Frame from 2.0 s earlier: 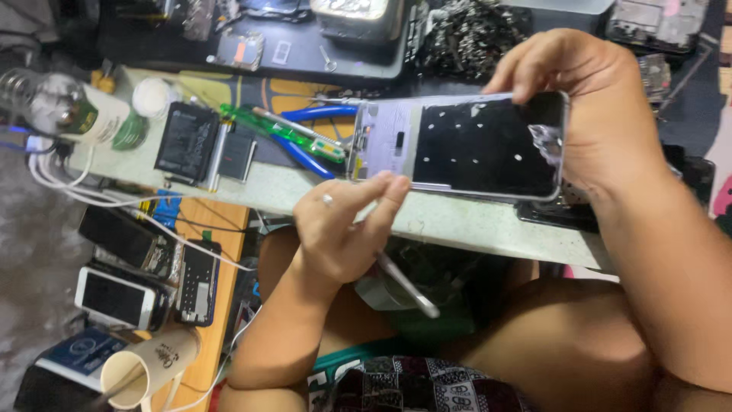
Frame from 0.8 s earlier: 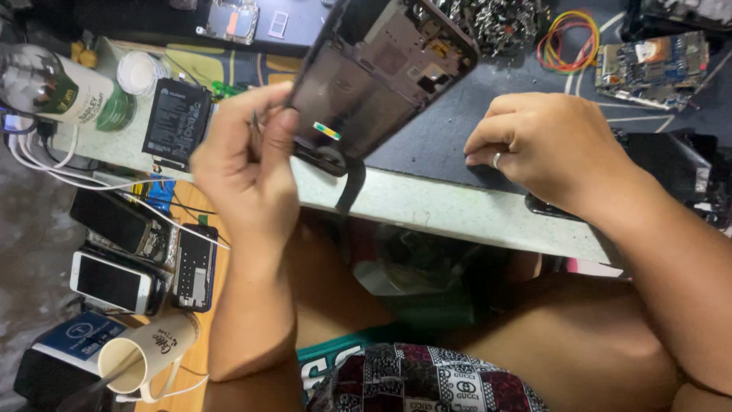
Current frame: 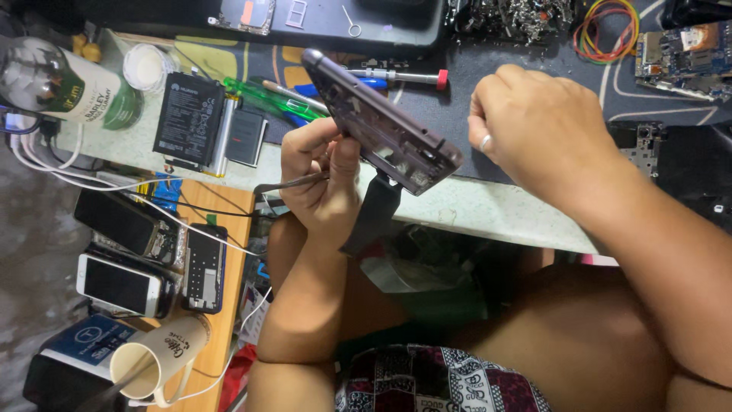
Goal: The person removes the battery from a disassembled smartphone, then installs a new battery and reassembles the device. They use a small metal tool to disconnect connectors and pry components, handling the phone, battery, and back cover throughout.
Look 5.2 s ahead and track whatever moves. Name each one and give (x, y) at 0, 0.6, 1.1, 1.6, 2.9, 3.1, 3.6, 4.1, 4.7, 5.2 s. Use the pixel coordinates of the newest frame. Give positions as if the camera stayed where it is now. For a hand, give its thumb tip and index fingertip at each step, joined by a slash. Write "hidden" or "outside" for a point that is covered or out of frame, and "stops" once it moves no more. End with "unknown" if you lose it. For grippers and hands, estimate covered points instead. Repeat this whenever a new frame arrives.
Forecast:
purple smartphone chassis: (383, 122) (369, 127) (390, 139) (436, 138) (447, 159) (447, 171) (449, 170) (441, 167) (447, 155) (461, 158)
thin metal pry tool: (307, 180) (300, 180) (304, 186) (317, 185) (417, 136) (431, 139) (330, 153) (246, 177) (298, 169) (367, 198)
left hand: (349, 146)/(336, 129) (343, 147)/(328, 133) (349, 149)/(334, 133) (366, 140)/(352, 121) (383, 139)/(398, 134) (400, 139)/(410, 141) (348, 114)/(339, 102) (200, 195)/(282, 143) (344, 135)/(336, 125) (387, 172)/(398, 147)
right hand: (477, 123)/(488, 116) (537, 81)/(530, 68) (533, 218)/(496, 185) (461, 312)/(445, 284) (551, 169)/(543, 173) (547, 160)/(526, 154) (604, 67)/(589, 56) (427, 228)/(400, 172) (434, 197)/(430, 138) (431, 118)/(431, 107)

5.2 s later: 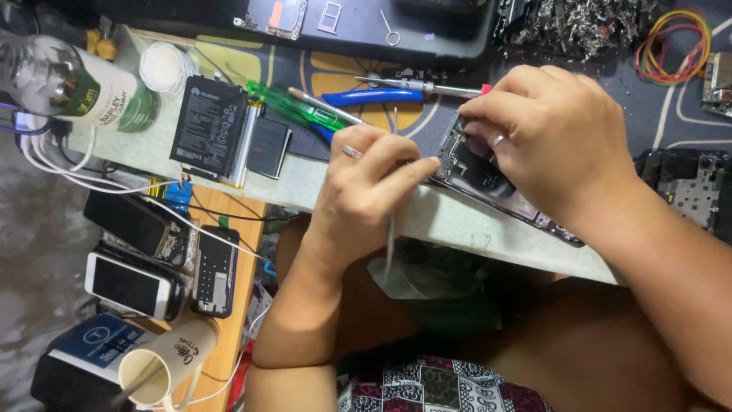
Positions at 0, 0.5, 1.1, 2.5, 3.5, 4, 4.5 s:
purple smartphone chassis: (509, 183) (492, 182) (527, 174) (506, 172) (595, 152) (628, 114) (587, 109)
thin metal pry tool: (392, 212) (402, 212) (403, 214) (345, 187) (342, 149) (454, 234) (390, 187)
black motherboard cover with foil sheet: (700, 197) (700, 197) (700, 197) (700, 197) (700, 197) (700, 197) outside
left hand: (415, 184)/(432, 158) (421, 188)/(433, 166) (421, 194)/(433, 174) (418, 174)/(398, 155) (372, 139)/(375, 121) (496, 215)/(510, 182) (425, 154)/(435, 134)
right hand: (470, 124)/(471, 112) (464, 122)/(474, 116) (631, 52)/(630, 37) (490, 210)/(477, 190) (515, 204)/(554, 162) (592, 141)/(731, 11) (731, 201)/outside

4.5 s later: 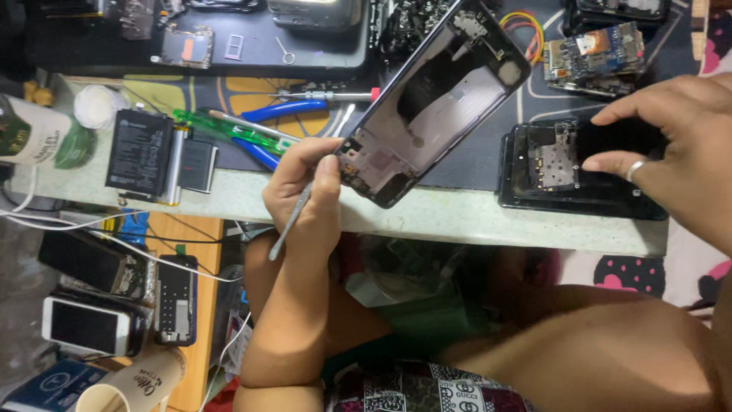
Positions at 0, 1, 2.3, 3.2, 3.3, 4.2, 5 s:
purple smartphone chassis: (432, 103) (431, 153) (436, 182) (428, 168) (427, 169) (416, 171) (448, 127)
thin metal pry tool: (307, 192) (312, 175) (321, 179) (316, 175) (317, 176) (317, 170) (324, 168)
black motherboard cover with foil sheet: (595, 154) (535, 118) (410, 183) (402, 181) (400, 182) (392, 175) (446, 114)
left hand: (331, 161)/(336, 144) (336, 151)/(347, 144) (345, 159)/(358, 156) (338, 156)/(354, 151) (338, 155)/(354, 150) (340, 153)/(357, 141) (351, 154)/(350, 143)
right hand: (594, 160)/(612, 114) (570, 128)/(571, 105) (413, 192)/(398, 193) (414, 211)/(394, 185) (417, 203)/(389, 186) (389, 213)/(364, 188) (470, 103)/(481, 63)

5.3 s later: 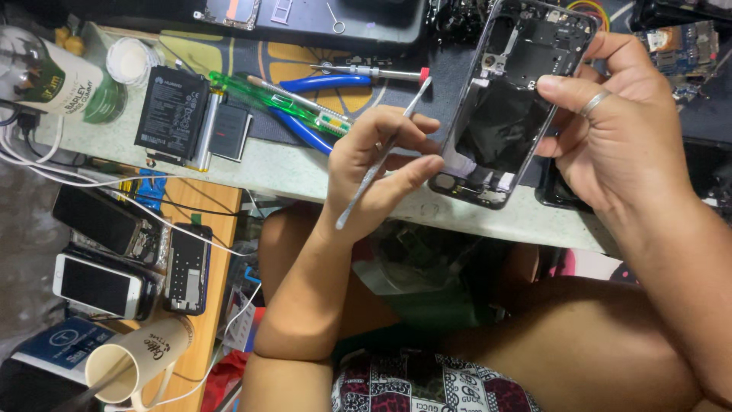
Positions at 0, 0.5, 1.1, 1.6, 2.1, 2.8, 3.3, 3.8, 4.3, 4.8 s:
purple smartphone chassis: (512, 103) (484, 145) (437, 164) (435, 159) (442, 176) stops
thin metal pry tool: (383, 154) (375, 152) (408, 122) (265, 140) (298, 99) (315, 112) stops
black Huawei battery: (173, 112) (173, 112) (173, 112) (173, 112) (173, 112) (171, 105) (139, 89) (366, 157) (346, 165) (424, 237)
black motherboard cover with foil sheet: (518, 89) (502, 131) (464, 157) (462, 152) (476, 160) (522, 146) (534, 97) (667, 83) (627, 175) (539, 247)
left hand: (433, 164)/(417, 137) (408, 155)/(407, 143) (411, 124)/(417, 112) (260, 142)/(251, 120) (281, 100)/(264, 70) (189, 130)/(143, 103) (161, 121)/(118, 94) (349, 203)/(355, 159) (341, 206)/(341, 150) (404, 242)/(443, 238)
right hand: (549, 85)/(577, 46) (521, 160)/(541, 54) (476, 168)/(462, 120) (467, 177)/(460, 116) (476, 190)/(482, 123) (508, 160)/(518, 124) (544, 83)/(539, 70) (672, 67)/(631, 73) (672, 141)/(647, 142) (520, 216)/(501, 185)

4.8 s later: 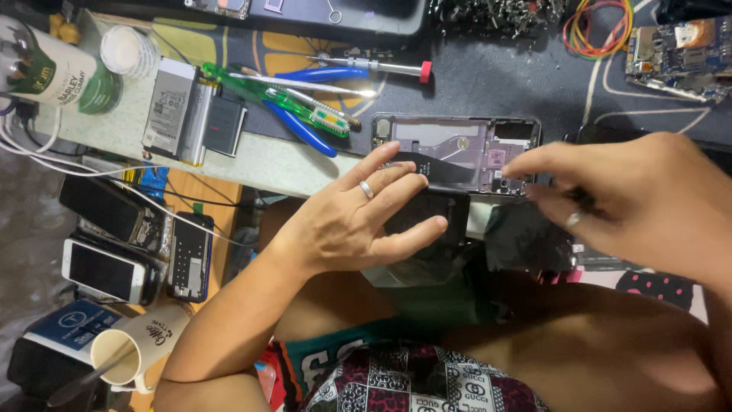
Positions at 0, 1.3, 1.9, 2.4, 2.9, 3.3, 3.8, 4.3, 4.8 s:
black Huawei battery: (426, 217) (597, 202) (447, 163) (426, 164) (419, 161) (428, 160) (412, 160) (420, 157) (420, 140)
black motherboard cover with foil sheet: (549, 232) (688, 247) (506, 212) (496, 212) (501, 208) (528, 215) (579, 262) (536, 268) (512, 275)
left hand: (404, 222)/(443, 220) (454, 201)/(448, 176) (379, 173)/(369, 158) (381, 165)/(373, 155) (377, 156)/(372, 147) (409, 171)/(366, 128) (424, 189)/(427, 161) (429, 187)/(429, 175) (435, 193)/(456, 165)
right hand: (531, 198)/(512, 164) (646, 261)/(615, 224) (518, 187)/(494, 164) (501, 170)/(483, 154) (506, 174)/(470, 156) (526, 176)/(479, 161) (532, 228)/(495, 180) (535, 234)/(479, 191) (547, 244)/(481, 181)

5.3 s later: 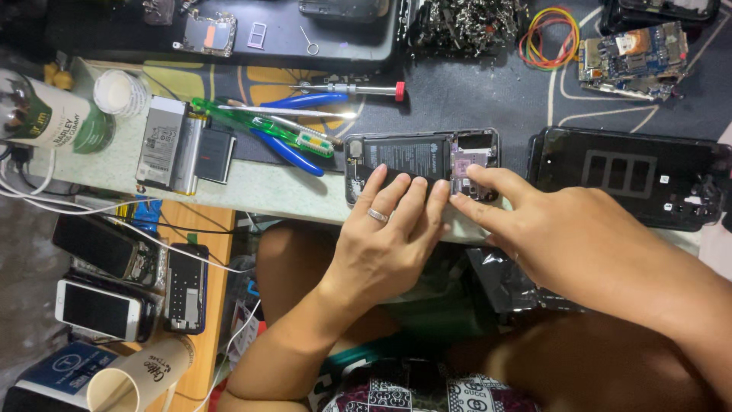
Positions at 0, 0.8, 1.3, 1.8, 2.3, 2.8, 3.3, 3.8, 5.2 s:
black motherboard cover with foil sheet: (520, 280) (492, 157) (468, 140) (440, 147) (436, 155) (439, 155) (446, 161) (443, 165) (439, 170)
left hand: (439, 224)/(442, 182) (444, 213)/(435, 186) (436, 191)/(427, 151) (425, 185)/(431, 162) (409, 196)/(439, 175) (417, 199)/(444, 173) (424, 198)/(432, 155) (428, 195)/(443, 180) (419, 208)/(444, 182)
right hand: (502, 241)/(460, 197) (485, 129)/(489, 116) (500, 131)/(483, 100) (467, 152)/(446, 95) (463, 154)/(451, 93) (473, 205)/(468, 121) (484, 203)/(480, 112) (484, 204)/(461, 127) (484, 209)/(465, 153)

